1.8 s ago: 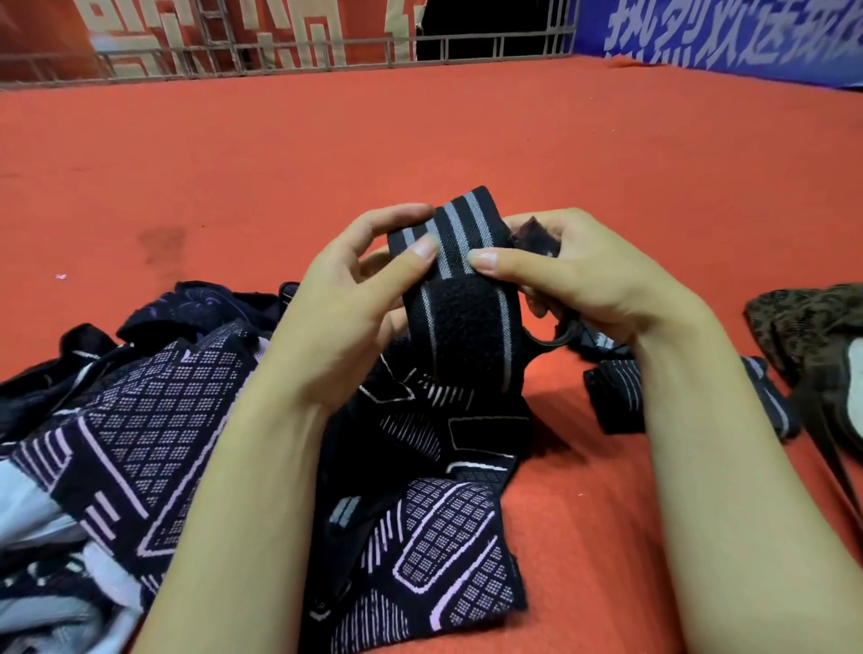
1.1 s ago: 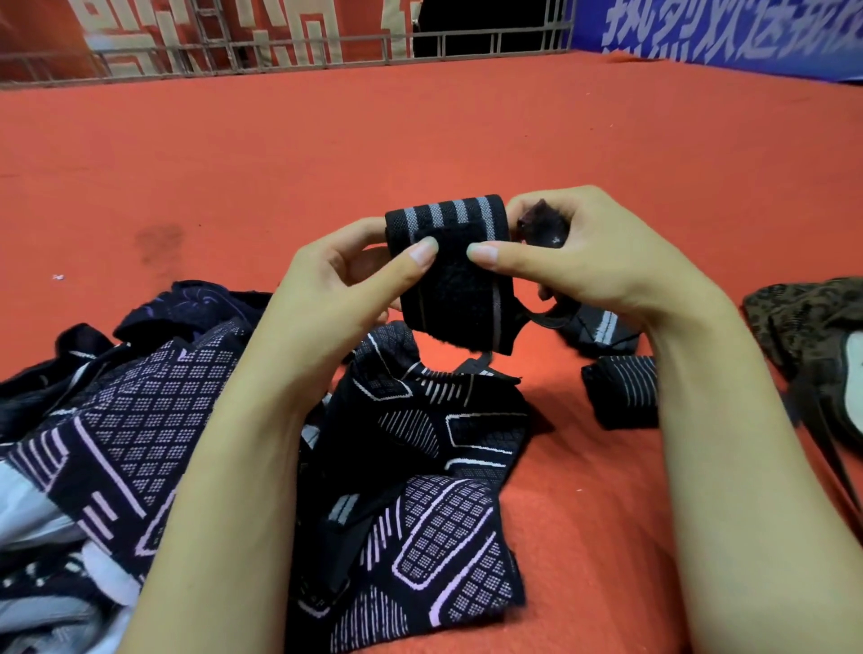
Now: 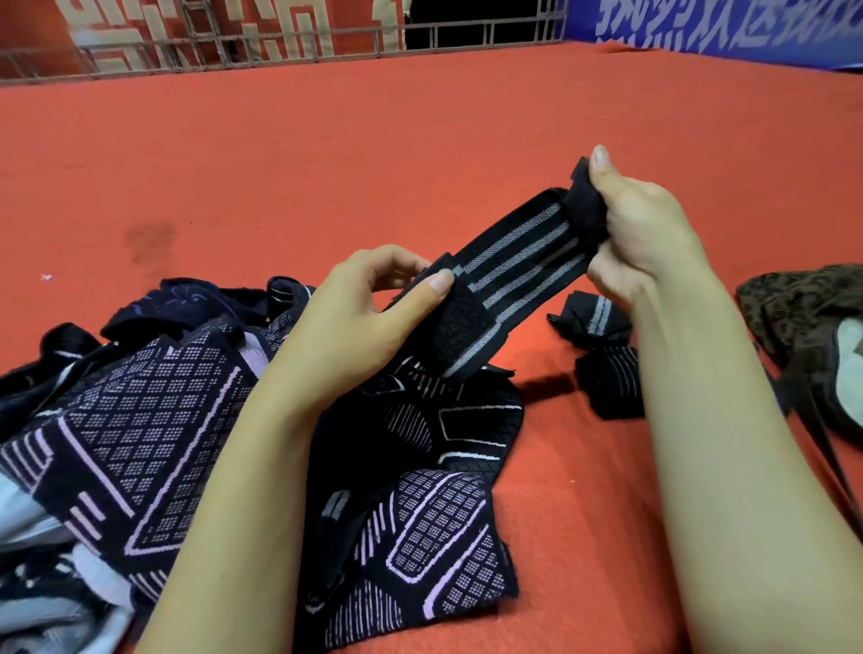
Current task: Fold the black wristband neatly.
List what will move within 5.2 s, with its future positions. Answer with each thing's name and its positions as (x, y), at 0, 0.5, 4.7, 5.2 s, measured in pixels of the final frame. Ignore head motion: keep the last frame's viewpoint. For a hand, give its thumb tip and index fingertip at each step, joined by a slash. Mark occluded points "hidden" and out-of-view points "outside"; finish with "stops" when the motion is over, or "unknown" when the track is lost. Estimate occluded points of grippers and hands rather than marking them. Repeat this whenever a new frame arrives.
black wristband with four grey stripes: (488, 286) (493, 266) (618, 355) (564, 425)
black sleeve with white line pattern: (434, 418) (434, 418) (453, 407) (420, 342)
left hand: (445, 276)/(441, 287) (452, 260)/(421, 266) (443, 417)/(447, 402) (411, 299)/(423, 329)
right hand: (587, 156)/(584, 187) (589, 69)/(577, 111) (585, 327)/(584, 326) (517, 387)/(505, 365)

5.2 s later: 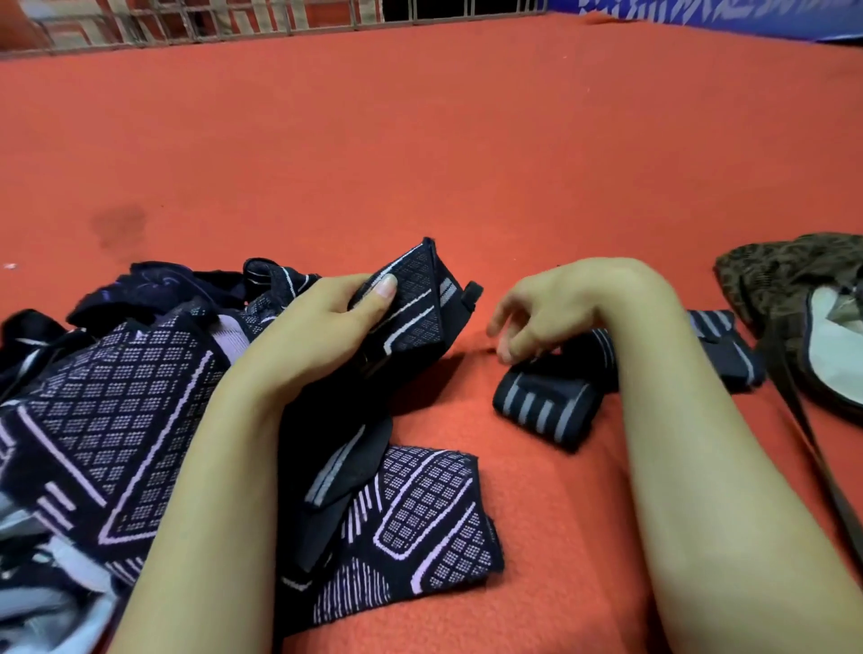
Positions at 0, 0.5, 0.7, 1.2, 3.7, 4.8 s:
black wristband with double grey stripe: (337, 465) (427, 309) (448, 284) (455, 233) (379, 294) (388, 326)
black sleeve with white line pattern: (402, 321) (335, 262) (359, 287) hidden hidden hidden
left hand: (391, 277)/(404, 307) (309, 227)/(313, 244) (318, 271)/(338, 220) (433, 331)/(402, 258) (353, 191)/(400, 203) (405, 235)/(394, 217)
right hand: (500, 364)/(489, 342) (492, 265)/(468, 268) (505, 231)/(486, 211) (507, 158)/(548, 152) (412, 301)/(417, 305) (448, 187)/(418, 207)

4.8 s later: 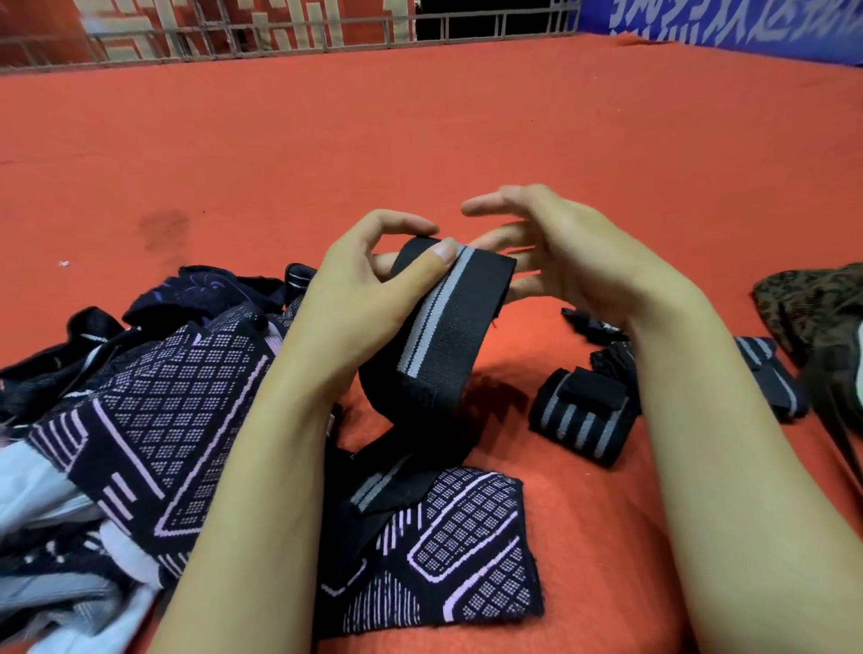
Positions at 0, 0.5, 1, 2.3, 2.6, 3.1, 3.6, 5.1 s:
black wristband with double grey stripe: (434, 337) (459, 327) (442, 328) (458, 316) (457, 317) (441, 312) (432, 317) (452, 299)
black knee sleeve with pink grid pattern: (442, 550) (442, 550) (442, 550) (442, 550) (442, 550) (442, 550) (442, 550) (444, 433)
left hand: (452, 249)/(440, 231) (461, 322)/(471, 314) (438, 247)/(446, 261) (454, 297)/(431, 266) (452, 305)/(415, 234) (429, 267)/(420, 255) (420, 244)/(421, 250) (447, 308)/(433, 233)
right hand: (494, 204)/(461, 222) (487, 219)/(478, 218) (466, 261)/(449, 287) (486, 226)/(474, 221) (477, 242)/(464, 227) (453, 372)/(468, 365) (444, 284)/(447, 298) (457, 266)/(434, 273)

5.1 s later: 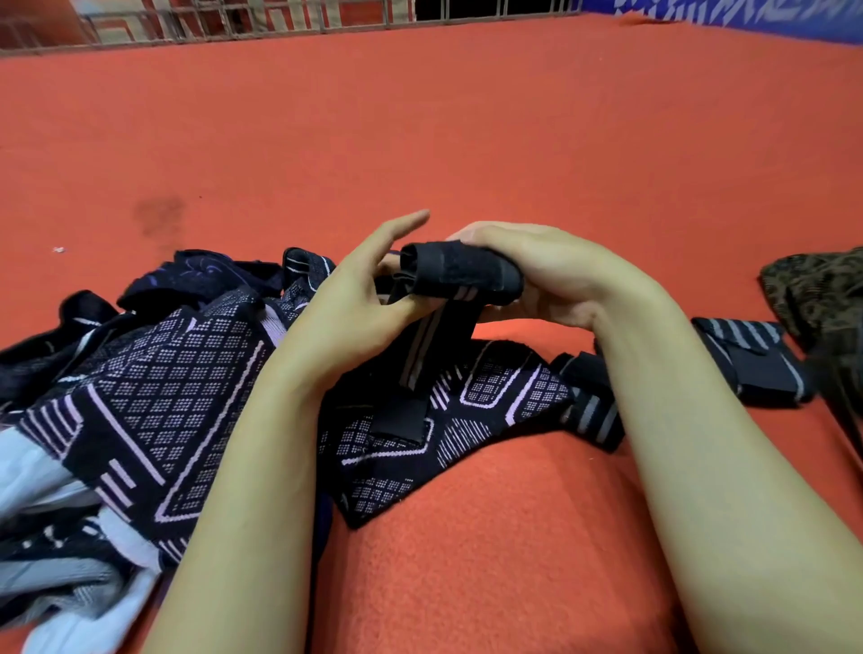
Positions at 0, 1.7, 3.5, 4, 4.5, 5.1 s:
black wristband with double grey stripe: (453, 283) (510, 256) hidden (478, 210) (529, 183) (488, 207)
black knee sleeve with pink grid pattern: (445, 418) (443, 407) hidden (408, 356) (421, 363) (443, 349)
left hand: (448, 292)/(433, 214) (503, 342)/(418, 378) unknown
right hand: (458, 249)/(434, 256) (525, 229)/(530, 237) unknown

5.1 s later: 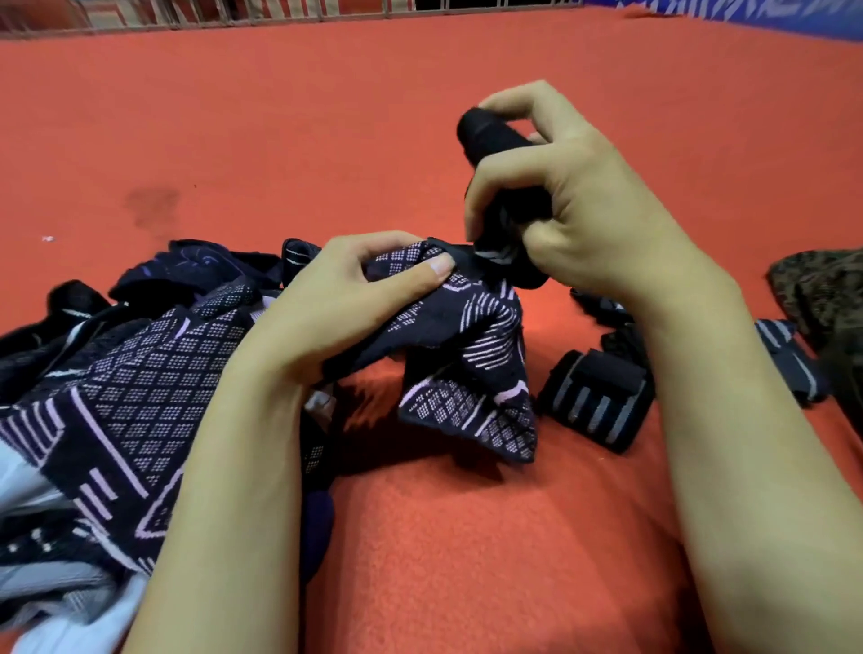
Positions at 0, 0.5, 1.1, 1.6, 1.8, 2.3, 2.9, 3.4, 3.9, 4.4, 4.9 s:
black wristband with double grey stripe: (502, 196) (500, 226) (482, 236) (478, 242) (471, 248) (467, 259) (474, 281) (492, 314) (519, 304) (517, 311) (517, 318)
black knee sleeve with pink grid pattern: (452, 344) (437, 335) (423, 337) (414, 336) (415, 341) (405, 341) (408, 351) (410, 366) (414, 370) (435, 371) (442, 366)
left hand: (441, 264)/(447, 273) (452, 252)/(438, 266) (424, 233)/(415, 262) (437, 241)/(408, 247) (438, 255)/(414, 246) (444, 270)/(426, 250) (432, 290)/(437, 274) (431, 296)/(416, 288) (431, 298)/(449, 285) (470, 306)/(477, 300) (470, 294)/(458, 294)
right hand: (537, 226)/(469, 234) (446, 251)/(468, 246) (447, 247)/(438, 247) (440, 258)/(451, 262) (444, 255)/(444, 265) (439, 264)/(449, 279) (443, 283)/(444, 294) (451, 282)/(437, 294) (494, 265)/(488, 291) (483, 292)/(496, 314) (485, 267)/(502, 306)

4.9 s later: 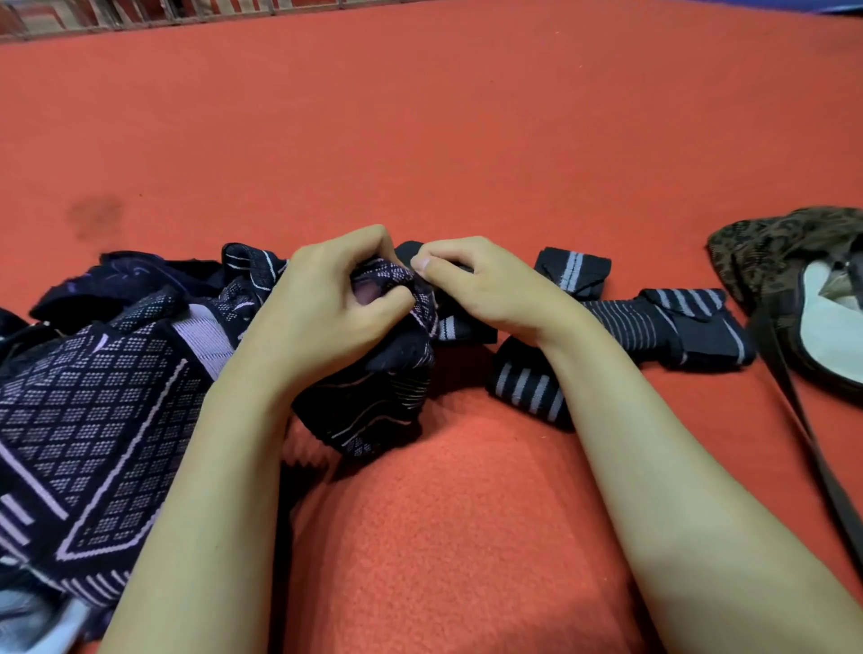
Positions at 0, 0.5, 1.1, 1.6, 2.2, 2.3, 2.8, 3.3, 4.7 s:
black wristband with double grey stripe: (452, 307) (444, 287) (423, 258) (442, 265) (450, 260) (446, 258) (419, 263) (438, 276) (449, 260)
black knee sleeve with pink grid pattern: (375, 361) (377, 357) (382, 355) (405, 353) (412, 352) (408, 350) (397, 358) (396, 349) (422, 344)
left hand: (397, 288)/(385, 288) (395, 286)/(381, 297) (409, 269)/(390, 280) (409, 256)/(391, 263) (420, 272)/(402, 276) (416, 269)/(399, 276) (423, 280)/(399, 287) (391, 268)/(379, 263) (421, 288)/(415, 269)
right hand: (417, 259)/(435, 297) (424, 266)/(435, 297) (408, 244)/(418, 279) (406, 253)/(430, 289) (449, 259)/(464, 288) (444, 255)/(456, 287) (421, 260)/(440, 295) (398, 277)/(427, 283) (437, 263)/(455, 293)

